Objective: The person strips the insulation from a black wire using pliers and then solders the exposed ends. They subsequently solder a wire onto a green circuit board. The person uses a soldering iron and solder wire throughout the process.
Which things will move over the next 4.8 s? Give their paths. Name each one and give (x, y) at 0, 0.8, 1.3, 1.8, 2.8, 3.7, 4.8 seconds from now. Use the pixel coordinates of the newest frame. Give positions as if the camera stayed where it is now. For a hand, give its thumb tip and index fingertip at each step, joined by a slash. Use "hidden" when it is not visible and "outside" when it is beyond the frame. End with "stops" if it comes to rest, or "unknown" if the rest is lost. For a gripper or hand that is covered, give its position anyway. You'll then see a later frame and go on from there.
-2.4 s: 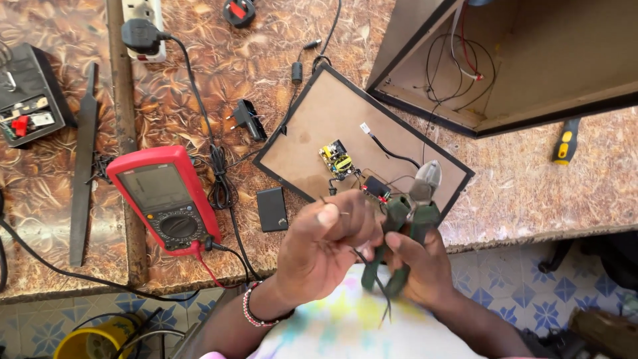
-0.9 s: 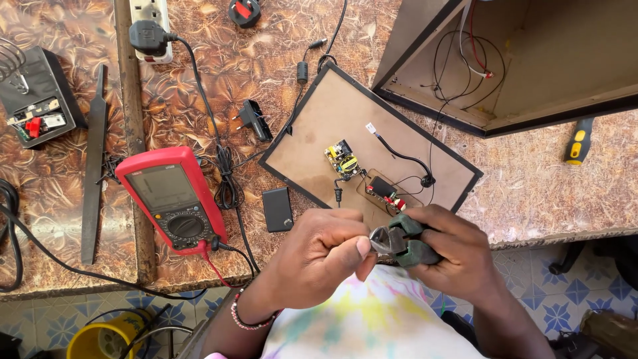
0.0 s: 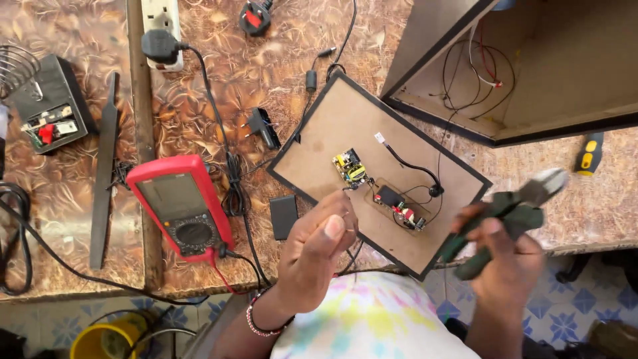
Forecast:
green-handled cutting pliers: (503, 219) (628, 192) stops
short black wire: (352, 257) hidden hidden hidden hidden hidden (568, 284)
soldering iron: (3, 120) (3, 120) (3, 120) (225, 207) outside outside outside
left hand: (332, 221)/(337, 248) (213, 219)/(219, 221) (2, 198)/(31, 164) outside/(363, 342) outside unknown

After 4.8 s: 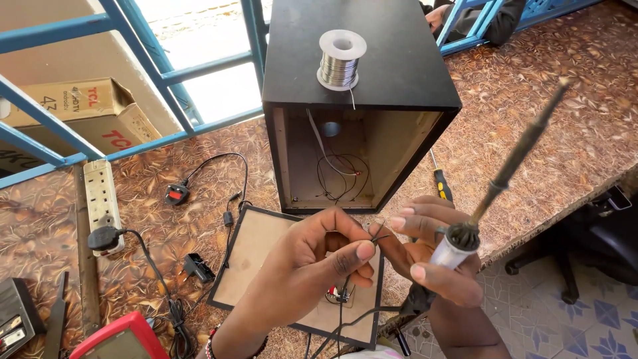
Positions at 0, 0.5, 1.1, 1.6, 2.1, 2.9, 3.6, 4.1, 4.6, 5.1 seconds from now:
short black wire: (345, 286) (370, 239) (323, 129) (341, 112) (337, 110) (336, 110) (336, 111) (329, 119) (316, 129) (316, 131)
soldering iron: (467, 231) (452, 247) (522, 205) (433, 181) (431, 178) (409, 174) (408, 168) (418, 171) (408, 166) (407, 167)
left hand: (367, 247)/(364, 246) (368, 248)/(370, 238) (331, 129)/(331, 131) (342, 109)/(339, 104) (344, 107)/(341, 100) (345, 106)/(341, 100) (345, 106)/(343, 100) (347, 109)/(345, 108) stops
right hand: (407, 267)/(408, 244) (391, 264)/(409, 262) (569, 285)/(551, 224) (473, 209)/(463, 199) (471, 205)/(467, 197) (422, 215)/(427, 209) (423, 209)/(425, 205) (439, 211)/(438, 207) (426, 208)/(427, 203) (425, 210)/(425, 203)

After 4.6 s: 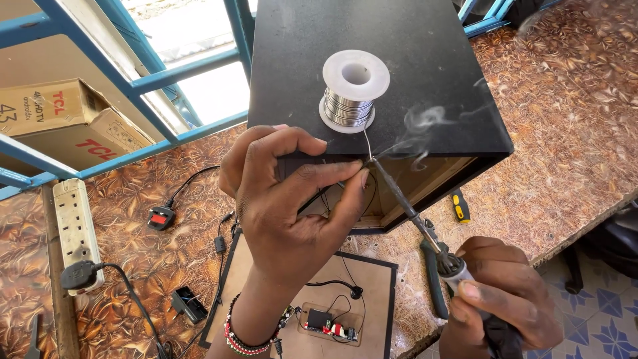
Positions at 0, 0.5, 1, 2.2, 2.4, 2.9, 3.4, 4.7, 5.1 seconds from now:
short black wire: (317, 197) (317, 201) (320, 201) (326, 207) (334, 219) (328, 322) (305, 292) (328, 283) (275, 324)
soldering iron: (449, 264) (447, 264) (448, 260) (470, 270) (531, 291) (444, 283) (451, 279) (400, 283) (491, 300)
left hand: (360, 167)/(354, 170) (360, 170)/(355, 172) (361, 168)/(354, 169) (367, 174)/(359, 173) (362, 212)/(350, 202) (287, 309)/(287, 294) (368, 357)/(343, 268) (369, 334)/(362, 341) (342, 283)/(338, 275)
right hand: (464, 300)/(464, 288) (463, 301)/(462, 286) (462, 295)/(461, 285) (489, 313)/(491, 298) (564, 358)/(567, 326) (362, 357)/(409, 343) (403, 328)/(402, 316) (384, 330)/(388, 340) outside/(483, 332)

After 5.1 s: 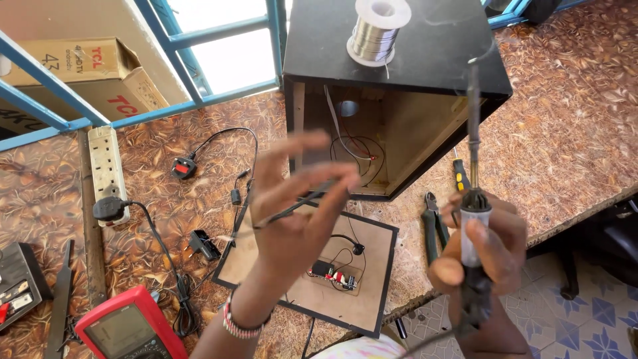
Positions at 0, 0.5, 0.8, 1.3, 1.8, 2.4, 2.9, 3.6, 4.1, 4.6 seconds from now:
short black wire: (294, 206) (366, 111) outside outside outside outside (304, 198) (334, 189) (327, 186) (331, 185)
soldering iron: (475, 201) (480, 184) (502, 158) (499, 114) (458, 93) (501, 117) (538, 231) (463, 249) (457, 253) (457, 255)
spool of solder wire: (377, 30) (377, 30) (377, 30) (377, 30) (387, 50) (373, 51) stops
left hand: (352, 177)/(349, 170) (376, 91)/(368, 90) outside outside outside outside (375, 145)/(371, 135) (385, 142)/(380, 134) (386, 139)/(380, 137) (387, 135)/(381, 135)
right hand: (445, 265)/(466, 227) (489, 225)/(507, 209) (491, 206)/(500, 191) (399, 151)/(440, 157) (372, 100)/(399, 130) (407, 126)/(433, 161) (529, 281)/(537, 252) (480, 259)/(471, 267) (474, 263)/(461, 271) (469, 260)/(460, 268)

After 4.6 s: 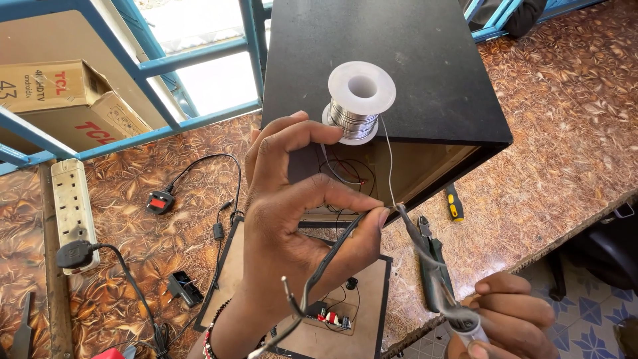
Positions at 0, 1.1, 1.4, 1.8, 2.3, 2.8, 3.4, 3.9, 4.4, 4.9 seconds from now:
short black wire: (319, 271) (324, 258) (317, 254) (277, 248) (283, 257) (279, 260) (281, 256) (280, 254) (279, 250) (277, 242)
soldering iron: (462, 319) (464, 321) (470, 319) (489, 324) (464, 317) (461, 317) (460, 316) (459, 317) (458, 312) (470, 322)
left hand: (382, 211)/(375, 210) (380, 211)/(375, 211) (377, 210)/(375, 210) (375, 208)/(375, 190) (381, 200)/(379, 189) (379, 198)/(378, 186) (378, 198)/(378, 185) (379, 198)/(377, 182) (378, 196)/(376, 180) (375, 194)/(373, 177)
right hand: (475, 328)/(466, 335) (465, 335)/(465, 341) (474, 315)/(472, 330) (484, 293)/(487, 337) (473, 339)/(466, 336) (477, 338)/(465, 335) (473, 334)/(464, 332) (469, 335)/(461, 332) (463, 324)/(459, 329) (478, 329)/(470, 336)

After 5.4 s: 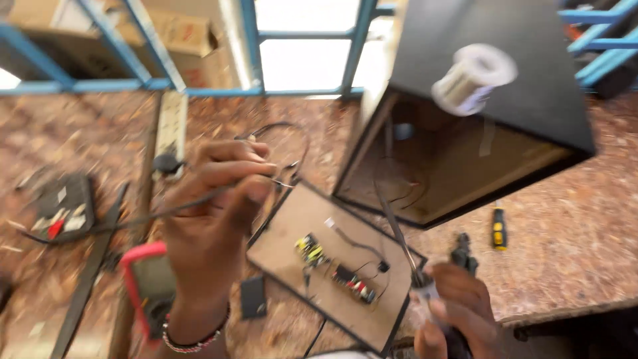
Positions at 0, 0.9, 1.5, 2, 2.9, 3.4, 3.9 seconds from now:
green-handled cutting pliers: (463, 257) (463, 257) (463, 257) (462, 269) (311, 326) (294, 318) (288, 323)
short black wire: (155, 216) outside outside (264, 294) outside outside outside
soldering iron: (421, 279) outside outside stops
left hand: (265, 188)/(269, 174) outside outside (325, 290)/(323, 285) (261, 302)/(261, 298) (237, 297)/(238, 293) (220, 304)/(223, 300)
right hand: (434, 330)/(440, 302) outside/(4, 212) (297, 305)/(288, 279) (458, 291)/(464, 283) outside (287, 347)/outside (276, 347)/outside

